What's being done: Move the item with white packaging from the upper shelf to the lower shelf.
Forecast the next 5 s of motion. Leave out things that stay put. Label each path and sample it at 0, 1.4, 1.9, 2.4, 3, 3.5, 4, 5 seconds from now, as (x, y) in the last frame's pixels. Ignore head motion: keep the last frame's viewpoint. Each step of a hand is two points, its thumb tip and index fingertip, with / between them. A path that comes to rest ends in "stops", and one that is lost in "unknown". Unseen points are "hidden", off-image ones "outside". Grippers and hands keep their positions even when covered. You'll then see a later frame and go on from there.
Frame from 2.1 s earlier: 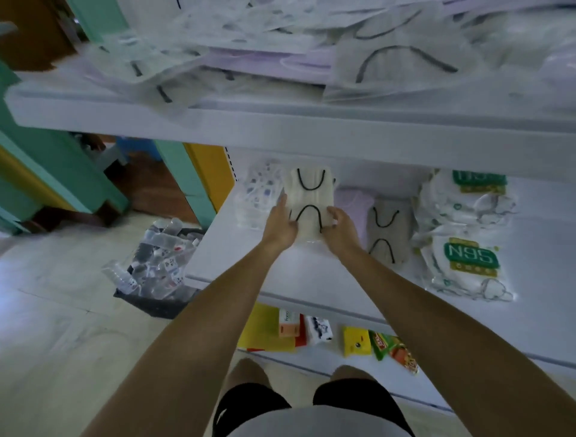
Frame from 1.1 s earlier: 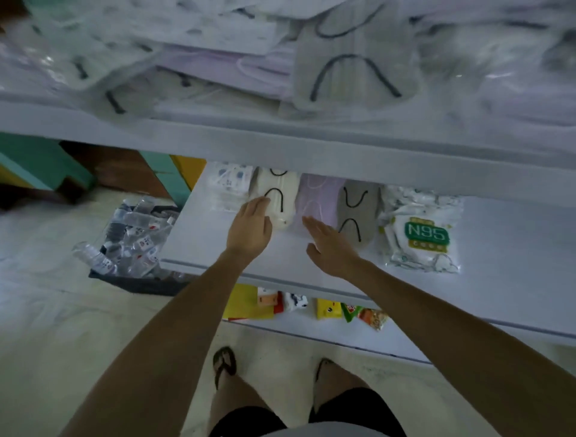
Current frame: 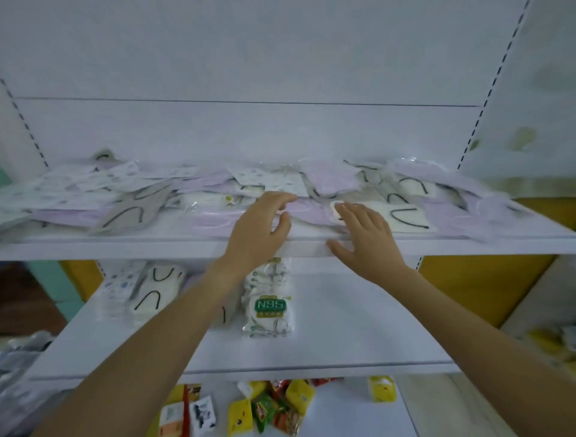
white mask packs with black loops: (389, 216) (378, 172) (369, 176) (395, 159) (409, 163) (426, 160) (412, 156) (397, 169)
left hand: (288, 212)/(296, 198) (353, 174)/(348, 154) (341, 179)/(343, 169) (360, 173)/(362, 142) (386, 173)/(388, 155) (404, 156)/(395, 160) (388, 168)/(378, 140) (370, 182)/(350, 147)
right hand: (325, 236)/(338, 204) (433, 162)/(422, 171) (379, 200)/(364, 191) (410, 189)/(405, 203) (452, 189)/(451, 188) (440, 160)/(427, 159) (429, 170)/(431, 154) (434, 183)/(430, 174)

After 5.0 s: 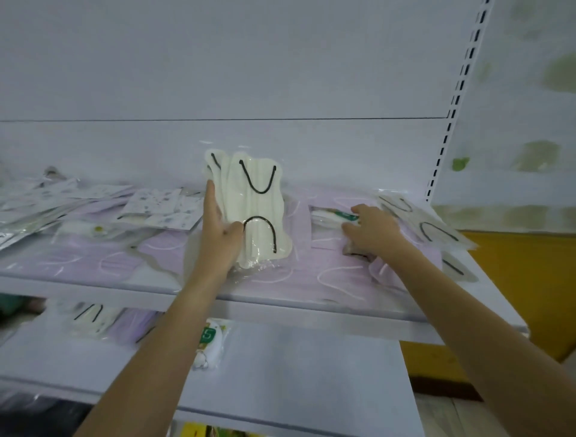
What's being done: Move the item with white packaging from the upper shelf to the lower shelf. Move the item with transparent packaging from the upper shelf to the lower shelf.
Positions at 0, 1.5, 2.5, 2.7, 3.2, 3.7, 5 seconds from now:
white mask packs with black loops: (255, 212) outside (50, 301) (21, 308) stops
left hand: (235, 223)/(208, 180) outside (77, 317)/(85, 306) (62, 320)/(71, 307) outside outside outside
right hand: (346, 223)/(353, 209) (21, 397)/(30, 370) (96, 316)/(113, 299) (85, 325)/(105, 304) outside outside outside

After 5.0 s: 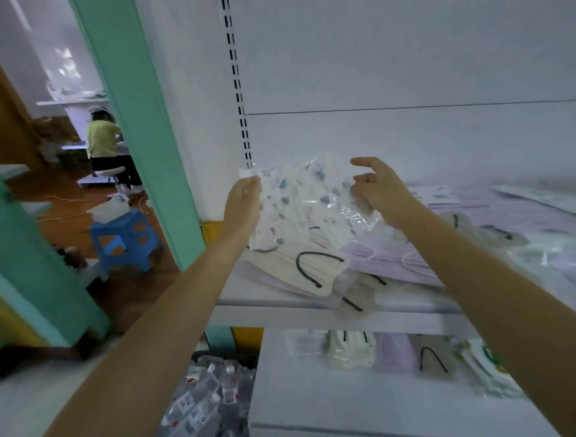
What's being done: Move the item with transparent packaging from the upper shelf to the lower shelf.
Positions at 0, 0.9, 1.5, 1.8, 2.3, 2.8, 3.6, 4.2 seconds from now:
clear packs of patterned masks: (292, 204) (270, 198) (267, 198) (256, 195) (279, 188) (339, 178) (337, 193) (319, 194)
left hand: (256, 179)/(259, 182) (251, 191)/(250, 170) (253, 204)/(253, 174) (241, 192)/(236, 173) (265, 196)/(253, 158) (326, 175)/(326, 148) (341, 184)/(321, 168) (309, 198)/(301, 166)
right hand: (354, 186)/(348, 162) (336, 200)/(335, 207) (303, 220)/(308, 202) (326, 186)/(327, 197) (326, 151)/(317, 150) (396, 216)/(411, 204) (420, 165)/(414, 175) (384, 222)/(383, 221)

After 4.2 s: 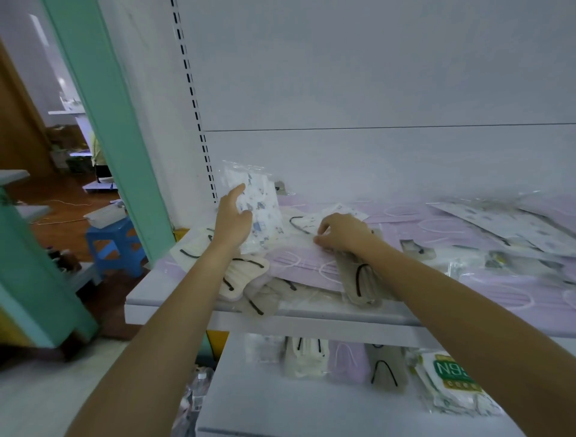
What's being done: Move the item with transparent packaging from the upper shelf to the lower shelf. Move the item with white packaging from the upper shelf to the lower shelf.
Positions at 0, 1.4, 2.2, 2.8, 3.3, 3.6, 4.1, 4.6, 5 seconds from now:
clear packs of patterned masks: (256, 207) outside (257, 397) stops
white mask packs with black loops: (225, 266) (225, 266) (225, 266) (225, 266) (225, 266) (225, 266) (217, 262) (215, 234) (186, 231)
left hand: (243, 211)/(240, 181) outside (234, 411)/(235, 384) (233, 391)/(233, 368) (194, 394)/(204, 374) (171, 366)/(191, 332) (184, 259)/(190, 247) (203, 207)/(197, 193) (170, 232)/(173, 209)
right hand: (319, 235)/(322, 234) outside/(328, 432) (269, 427)/(272, 394) (260, 420)/(270, 384) outside/(224, 411) (255, 406)/(244, 356) (213, 308)/(226, 277) (211, 243)/(212, 241) (242, 257)/(251, 244)

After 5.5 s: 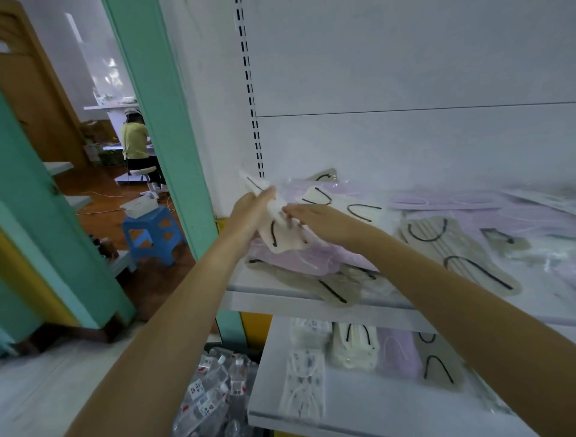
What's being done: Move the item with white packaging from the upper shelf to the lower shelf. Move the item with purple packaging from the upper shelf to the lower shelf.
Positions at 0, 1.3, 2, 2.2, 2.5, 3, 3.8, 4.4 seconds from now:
white mask packs with black loops: (275, 221) (470, 195) outside outside outside outside (375, 361) (358, 318)
left hand: (273, 195)/(277, 201) (436, 196)/(440, 143) outside outside outside outside (354, 390)/(346, 362) (346, 332)/(342, 328)
right hand: (287, 205)/(280, 223) outside outside outside outside outside (399, 391)/(390, 367) (369, 333)/(364, 334)

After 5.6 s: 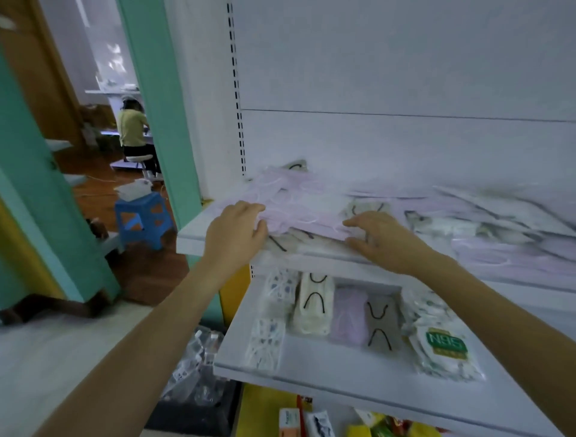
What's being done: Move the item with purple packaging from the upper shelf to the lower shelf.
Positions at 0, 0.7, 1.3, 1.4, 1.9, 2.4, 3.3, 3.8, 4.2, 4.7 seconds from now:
purple mask packs: (275, 209) (275, 209) (272, 209) (267, 211) (222, 211) (238, 217) (240, 220) (236, 220) (237, 216) (204, 181)
left hand: (264, 216)/(263, 207) (306, 213)/(299, 204) (260, 204)/(253, 200) (258, 206)/(246, 193) (194, 199)/(202, 179) (210, 206)/(217, 183) (209, 218)/(210, 189) (211, 197)/(223, 201) (208, 214)/(202, 187) (183, 177)/(187, 161)
right hand: (347, 237)/(343, 224) (385, 257)/(380, 233) (273, 225)/(276, 238) (257, 232)/(257, 237) (261, 233)/(272, 205) (267, 226)/(278, 199) (265, 218)/(280, 204) (280, 197)/(283, 195) (246, 205)/(248, 203) (252, 201)/(253, 203)

